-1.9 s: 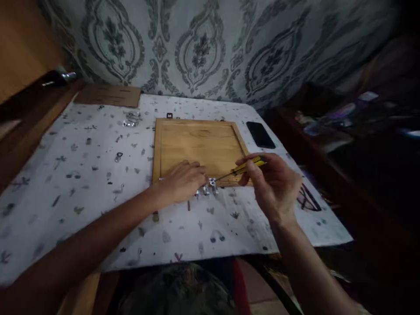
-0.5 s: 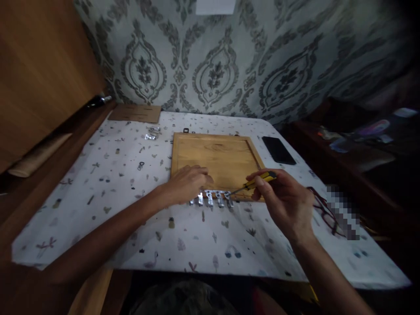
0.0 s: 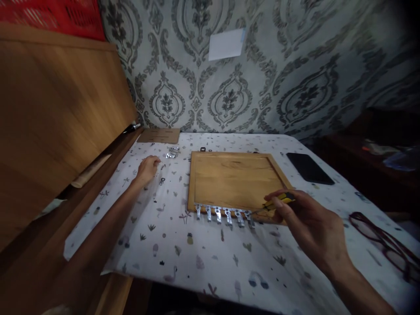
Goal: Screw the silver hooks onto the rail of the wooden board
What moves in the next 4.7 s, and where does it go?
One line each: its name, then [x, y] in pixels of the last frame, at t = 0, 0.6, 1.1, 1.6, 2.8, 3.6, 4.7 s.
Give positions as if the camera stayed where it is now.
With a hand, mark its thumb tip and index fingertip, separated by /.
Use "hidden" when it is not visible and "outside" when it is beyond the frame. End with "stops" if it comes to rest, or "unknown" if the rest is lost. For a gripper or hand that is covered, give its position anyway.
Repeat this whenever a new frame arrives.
yellow and black screwdriver: [274, 203] [281, 202] [281, 204] [277, 205] [281, 207] stops
left hand: [156, 162]/[160, 163] [164, 166]/[166, 167] [204, 185]/[205, 185] [245, 213]/[248, 216] [245, 215]/[249, 216] [245, 215]/[247, 215] [235, 202]/[242, 208]
right hand: [271, 198]/[270, 199] [273, 198]/[272, 201] [274, 198]/[274, 202] [273, 199]/[273, 202] [275, 201]/[276, 204] [278, 202]/[278, 205] [279, 202]/[279, 205]

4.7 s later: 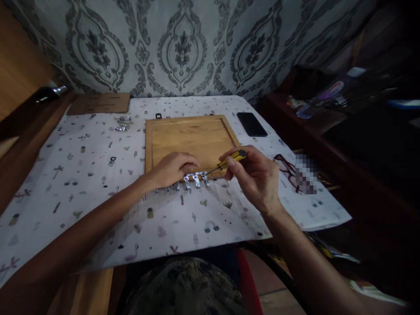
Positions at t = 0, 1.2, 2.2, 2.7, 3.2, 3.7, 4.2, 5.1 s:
left hand: [191, 166]/[198, 170] [194, 179]/[194, 181] stops

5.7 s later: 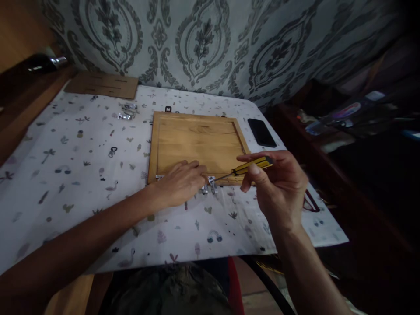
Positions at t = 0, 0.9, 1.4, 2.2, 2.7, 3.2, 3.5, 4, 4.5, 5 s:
yellow and black screwdriver: [245, 169] [245, 167] [251, 168] [247, 167] [246, 169] [243, 169] [245, 170] [270, 174] [234, 210] [255, 172]
right hand: [248, 164]/[256, 161] [258, 163]/[251, 151] [256, 162]/[257, 156] [253, 160]/[252, 158] [249, 168]/[251, 161] [250, 167]/[255, 162] [251, 170]/[247, 155] [283, 158]/[274, 159] [224, 192]/[219, 193] [274, 163]/[271, 161]

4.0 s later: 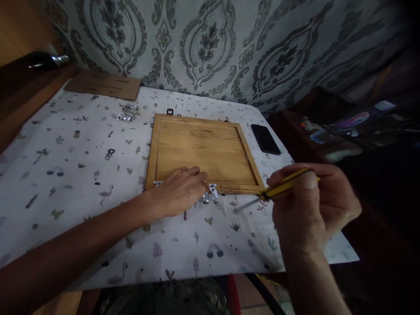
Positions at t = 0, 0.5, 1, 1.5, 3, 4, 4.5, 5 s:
yellow and black screwdriver: [280, 188] [237, 223] [262, 184] [257, 184] [251, 178] [258, 179] [258, 182] [250, 179]
right hand: [295, 171]/[283, 171] [226, 203]/[221, 203] [284, 175]/[280, 173] [274, 174]/[270, 175] [259, 172]/[274, 175] [267, 173]/[269, 172] [265, 177]/[266, 177] [261, 180]/[251, 168]

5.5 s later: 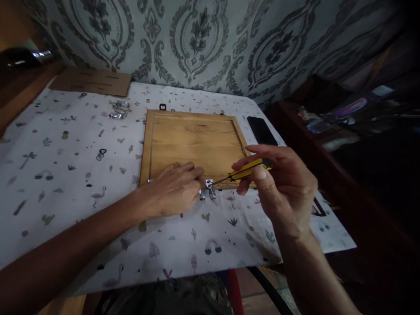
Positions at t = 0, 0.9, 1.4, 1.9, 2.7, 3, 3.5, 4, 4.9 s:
yellow and black screwdriver: [241, 171] [253, 176] [250, 172] [249, 173] [251, 168] [244, 168] [245, 173] [246, 173] [248, 171]
left hand: [196, 189]/[195, 192] [215, 197]/[202, 189] stops
right hand: [249, 167]/[248, 152] [262, 173]/[246, 158] [256, 170]/[248, 162] [250, 171]/[248, 166] [258, 158]/[255, 158] [245, 162]/[242, 149] [242, 166]/[247, 169] [249, 167]/[249, 167] [259, 170]/[248, 156]

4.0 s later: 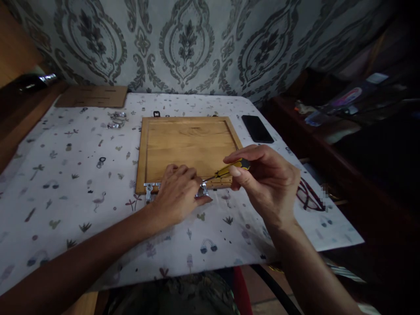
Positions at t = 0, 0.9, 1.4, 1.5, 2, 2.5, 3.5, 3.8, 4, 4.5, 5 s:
right hand: [226, 165]/[230, 165] [234, 167]/[227, 155] [232, 168]/[225, 159] [228, 170]/[231, 166] [226, 171]/[232, 167] [226, 170]/[236, 169] [221, 178]/[223, 171] [227, 177]/[220, 167] [222, 175]/[220, 169] [213, 177]/[213, 172] [219, 169]/[214, 159]

